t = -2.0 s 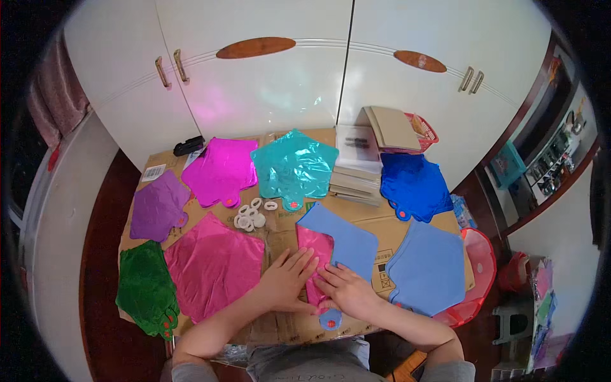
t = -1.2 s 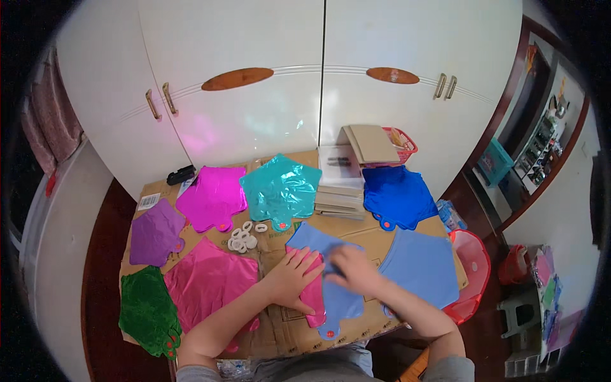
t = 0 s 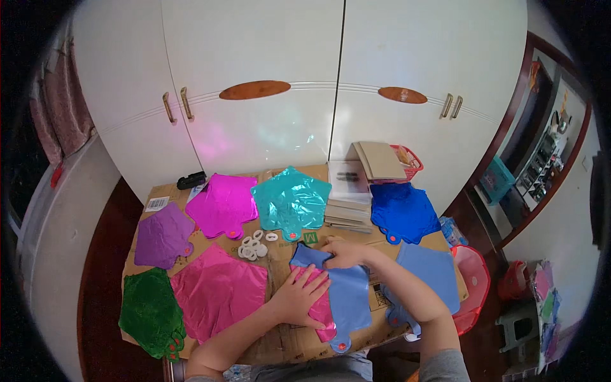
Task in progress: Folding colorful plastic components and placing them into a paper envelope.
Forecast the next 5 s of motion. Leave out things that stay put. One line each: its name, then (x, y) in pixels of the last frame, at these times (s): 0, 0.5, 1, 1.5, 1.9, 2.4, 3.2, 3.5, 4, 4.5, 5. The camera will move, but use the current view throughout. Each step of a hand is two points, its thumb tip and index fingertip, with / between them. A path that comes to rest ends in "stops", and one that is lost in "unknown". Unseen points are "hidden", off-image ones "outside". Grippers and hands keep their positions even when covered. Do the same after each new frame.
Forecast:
pink and blue foil balloon bundle: (332, 288) (332, 290) (332, 287) (332, 283) (331, 282) (323, 281) (318, 281) stops
left hand: (324, 327)/(329, 282) (323, 327)/(331, 284) (324, 325)/(330, 282) (325, 322)/(325, 275) (326, 319)/(325, 271) (325, 319)/(320, 273) (307, 271)/(299, 271) (303, 275)/(297, 273) (302, 277)/(296, 273) (323, 297)/(334, 287) (322, 285)/(323, 264)
right hand: (324, 266)/(316, 255) (340, 279)/(333, 266) (349, 259)/(356, 259) (353, 292)/(362, 282) (352, 281)/(363, 275) (337, 304)/(341, 285) (332, 311)/(331, 292) (337, 314)/(332, 296) (336, 315)/(331, 298) (333, 320)/(331, 301) (331, 322)/(330, 300)

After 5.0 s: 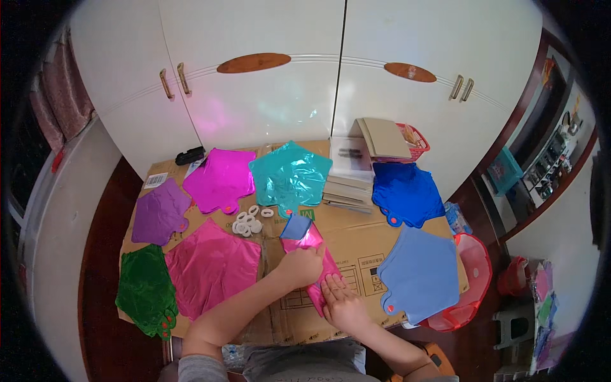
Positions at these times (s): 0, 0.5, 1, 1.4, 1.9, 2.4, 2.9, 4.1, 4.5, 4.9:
pink and blue foil balloon bundle: (311, 264) (314, 266) (318, 265) (318, 266) (316, 266) (316, 267) (315, 265) (318, 269) (325, 285) (331, 286)
left hand: (318, 265)/(320, 244) (325, 260)/(310, 225) (327, 272)/(311, 223) (327, 272)/(309, 222) (329, 253)/(314, 223) (311, 251)/(297, 219) (306, 271)/(290, 245) (307, 274)/(298, 269) (304, 281)/(309, 274) (305, 282)/(315, 273)
right hand: (325, 305)/(325, 281) (340, 318)/(336, 296) (333, 265)/(328, 252) (344, 296)/(335, 280) (327, 289)/(321, 276) (329, 287)/(316, 270) (329, 291)/(312, 275) (328, 284)/(332, 267) (329, 287)/(334, 271) (327, 295)/(331, 272)

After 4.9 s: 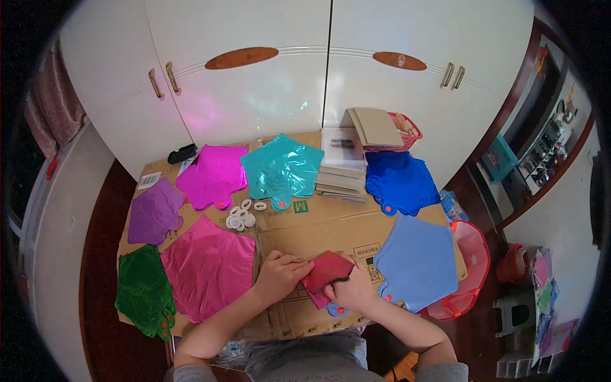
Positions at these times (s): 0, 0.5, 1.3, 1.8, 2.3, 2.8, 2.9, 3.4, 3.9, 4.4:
pink and blue foil balloon bundle: (327, 278) (329, 283) (331, 286) (329, 292) (329, 328) (318, 293) (317, 293) (316, 288) (318, 287) (321, 286)
left hand: (301, 274)/(310, 265) (300, 283)/(308, 270) (300, 290)/(309, 271) (301, 301)/(308, 276) (305, 342)/(317, 332) (296, 293)/(298, 288) (295, 291)/(297, 285) (295, 290)/(295, 284) (300, 283)/(301, 280) (300, 279)/(293, 273)
right hand: (323, 287)/(326, 264) (333, 290)/(333, 259) (340, 266)/(325, 256) (345, 296)/(324, 280) (349, 332)/(330, 320) (331, 290)/(327, 289) (338, 281)/(330, 281) (334, 279)/(333, 275) (332, 272)/(331, 268) (329, 266)/(328, 262)

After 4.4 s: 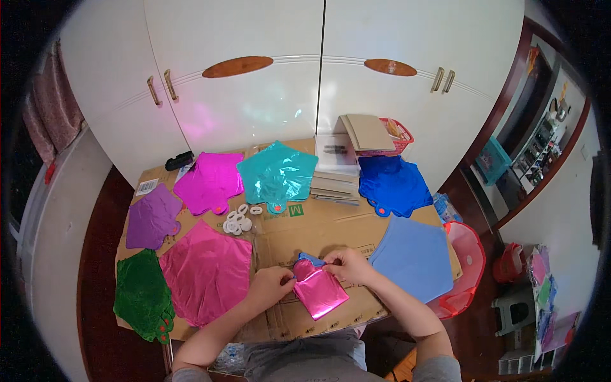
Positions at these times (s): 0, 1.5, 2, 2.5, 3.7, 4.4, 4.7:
pink and blue foil balloon bundle: (318, 287) (319, 296) (318, 296) (317, 295) (317, 304) (328, 327) (327, 273)
brown backing card with blue flap: hidden hidden hidden hidden (340, 190) (318, 255) (302, 265)
left hand: (297, 281)/(290, 275) (296, 306)/(299, 294) (296, 308)/(303, 293) (299, 307)/(302, 278) (337, 199)/(334, 197) (288, 284)/(292, 281) (271, 308)/(274, 303)
right hand: (325, 268)/(324, 265) (327, 289)/(320, 277) (328, 298)/(323, 281) (322, 305)/(317, 284) (318, 328)/(318, 294) (335, 332)/(328, 313) (326, 272)/(319, 266)

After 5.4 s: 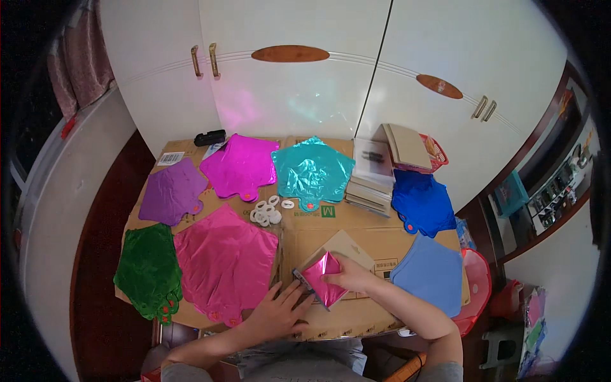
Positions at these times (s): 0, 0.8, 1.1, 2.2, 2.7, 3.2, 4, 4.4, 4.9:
small white ribbon coil: hidden hidden hidden hidden (261, 210) (328, 253) (326, 261) hidden hidden
left hand: (308, 327)/(312, 296) (313, 333)/(322, 301) (313, 332)/(324, 305) (317, 315)/(334, 303) (324, 315)/(340, 302) stops
right hand: (321, 277)/(320, 262) (336, 279)/(323, 258) (336, 281)/(323, 259) (300, 229)/(294, 220) (263, 216)/(263, 210) (336, 255)/(336, 243) (330, 265)/(329, 259) (330, 268)/(330, 263) (330, 270)/(325, 271)

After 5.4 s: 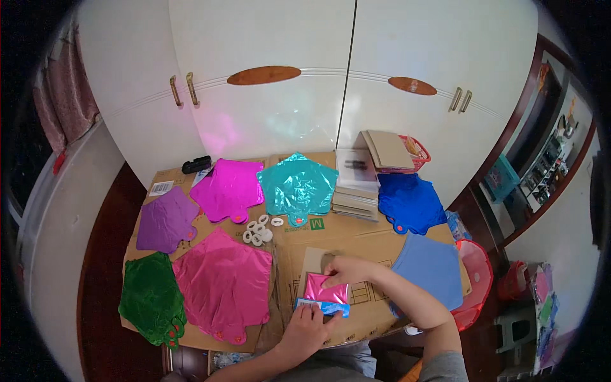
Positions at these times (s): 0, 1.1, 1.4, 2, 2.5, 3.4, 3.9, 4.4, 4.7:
pink and blue foil balloon bundle: (327, 288) (325, 291) (326, 290) (318, 282) (325, 290) (327, 282) (337, 276) (332, 266) (335, 268)
brown backing card with blue flap: (326, 283) (325, 282) (327, 281) (319, 275) (327, 282) (331, 273) (338, 269) (331, 256) (334, 256)
clear plastic sleeve: hidden (351, 169) (355, 170) (374, 226) (372, 235) (347, 245) (346, 241) (333, 244) (339, 238)
left hand: (325, 328)/(337, 310) (327, 315)/(332, 305) (327, 313)/(330, 305) (319, 305)/(323, 297) (322, 312)/(324, 305) (331, 304)/(332, 297) (334, 297)/(336, 292) (329, 299)/(331, 290) (305, 285)/(305, 280)
right hand: (324, 283)/(323, 274) (359, 188)/(359, 186) (359, 187)/(361, 187) (367, 263)/(367, 254) (363, 259)/(364, 256) (341, 280)/(338, 276) (355, 281)/(347, 269) (349, 285)/(342, 280) (354, 289)/(346, 287)

